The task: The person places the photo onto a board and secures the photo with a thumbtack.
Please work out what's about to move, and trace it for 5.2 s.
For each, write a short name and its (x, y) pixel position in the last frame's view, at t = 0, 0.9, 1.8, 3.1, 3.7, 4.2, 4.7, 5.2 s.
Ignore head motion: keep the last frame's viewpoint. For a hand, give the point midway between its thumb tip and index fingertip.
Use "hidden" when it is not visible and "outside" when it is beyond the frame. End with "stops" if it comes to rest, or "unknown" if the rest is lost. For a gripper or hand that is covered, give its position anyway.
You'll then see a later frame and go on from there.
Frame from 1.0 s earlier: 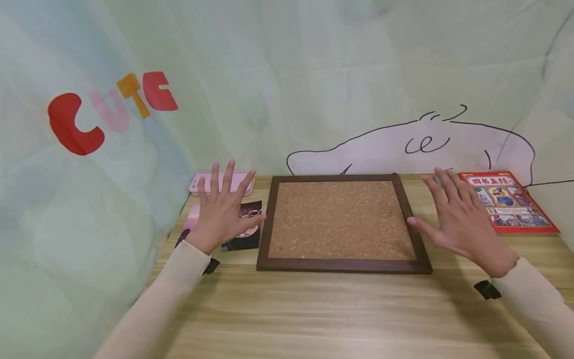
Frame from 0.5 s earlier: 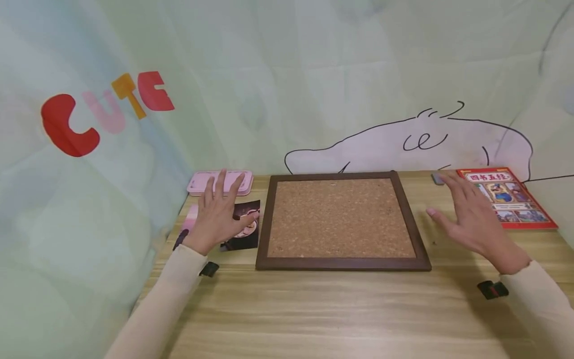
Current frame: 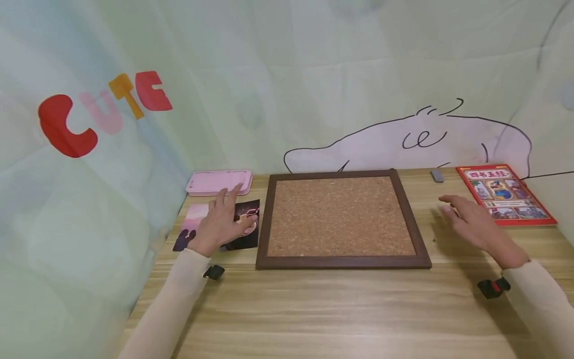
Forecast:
dark ramen bowl photo: (242, 225) (242, 225) (242, 223) (251, 205) (272, 201) (287, 198) (306, 197) (319, 199)
small metal thumbtack: hidden hidden (437, 215) (434, 206) (430, 204) (424, 201) (420, 197) (413, 198)
left hand: (238, 200) (232, 211) (225, 213) (230, 193) (251, 192) (266, 190) (285, 190) (298, 192)
right hand: (426, 202) (427, 215) (424, 214) (422, 207) (417, 204) (412, 202) (407, 199) (400, 199)

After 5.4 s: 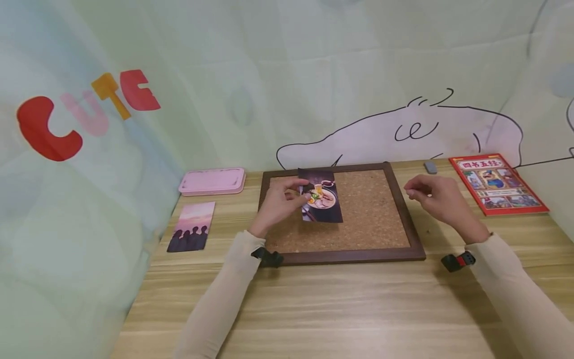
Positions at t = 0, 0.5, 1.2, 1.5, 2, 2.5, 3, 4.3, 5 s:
dark ramen bowl photo: (320, 195) (336, 196) (355, 196) (362, 197) (368, 200) (371, 205) stops
small metal thumbtack: (405, 189) (400, 185) (387, 181) (383, 180) (380, 178) (378, 177) (377, 180) (368, 189) (367, 188)
left hand: (299, 190) (314, 190) (332, 190) (339, 191) (346, 195) (348, 200) stops
right hand: (393, 191) (388, 187) (375, 182) (372, 180) (368, 179) (367, 177) (365, 180) (357, 190) (357, 188)

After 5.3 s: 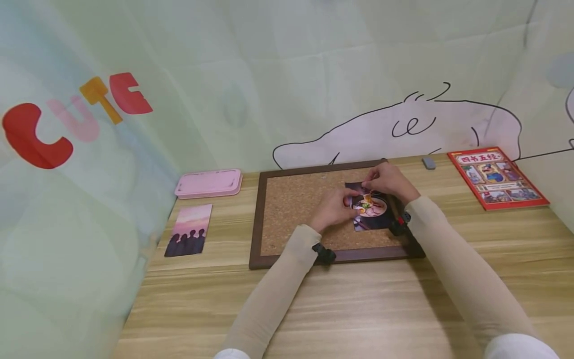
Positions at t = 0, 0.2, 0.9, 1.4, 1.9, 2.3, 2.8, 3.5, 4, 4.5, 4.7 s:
left hand: (347, 203) (347, 203) (347, 203) (347, 203) (347, 203) (345, 201) (334, 191) (299, 192) (265, 194) (224, 197) (213, 200)
right hand: (353, 185) (352, 186) (354, 186) (355, 188) (353, 187) (356, 182) (371, 182) (398, 195) (408, 207) (414, 211) (415, 215)

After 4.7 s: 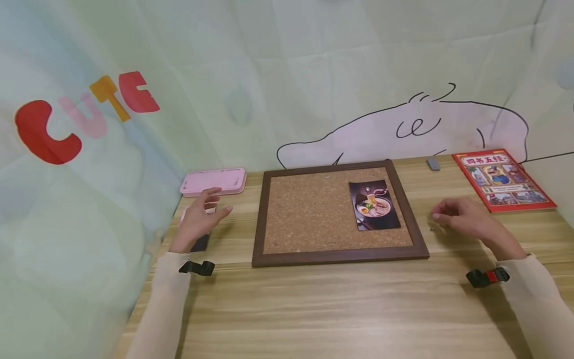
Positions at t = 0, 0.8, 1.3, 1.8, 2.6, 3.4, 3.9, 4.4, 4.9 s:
pink sunset silhouette photo: (196, 237) (196, 227) (193, 224) (192, 223) (201, 222) (211, 215) (228, 210) (246, 204) (258, 200)
small metal thumbtack: (431, 229) (431, 229) (431, 225) (429, 220) (430, 219) (425, 211) (420, 209) (412, 205) (403, 202)
left hand: (217, 198) (191, 213) (182, 217) (184, 221) (191, 220) (190, 207) (205, 201) (221, 198) (233, 195)
right hand: (419, 215) (417, 224) (419, 223) (421, 220) (420, 216) (414, 213) (409, 210) (400, 206) (392, 202)

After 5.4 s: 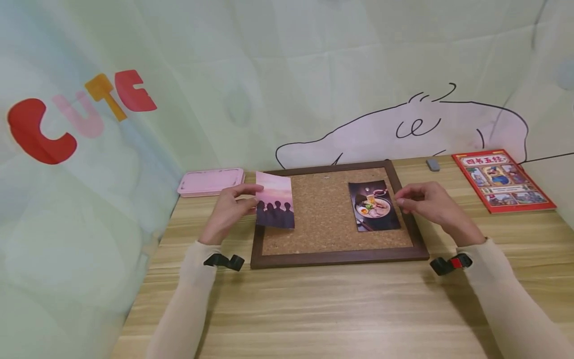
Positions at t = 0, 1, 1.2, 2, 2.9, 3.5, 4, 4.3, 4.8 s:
pink sunset silhouette photo: (274, 200) (293, 207) (296, 208) stops
small metal thumbtack: (396, 198) (390, 198) (390, 196) (384, 195) (358, 191) (342, 188) (322, 190) (311, 194) (300, 198)
left hand: (249, 195) (269, 200) (272, 202) (275, 209) stops
right hand: (383, 199) (378, 199) (378, 199) (372, 197) (348, 193) (331, 189) (311, 191) (301, 195) (291, 199)

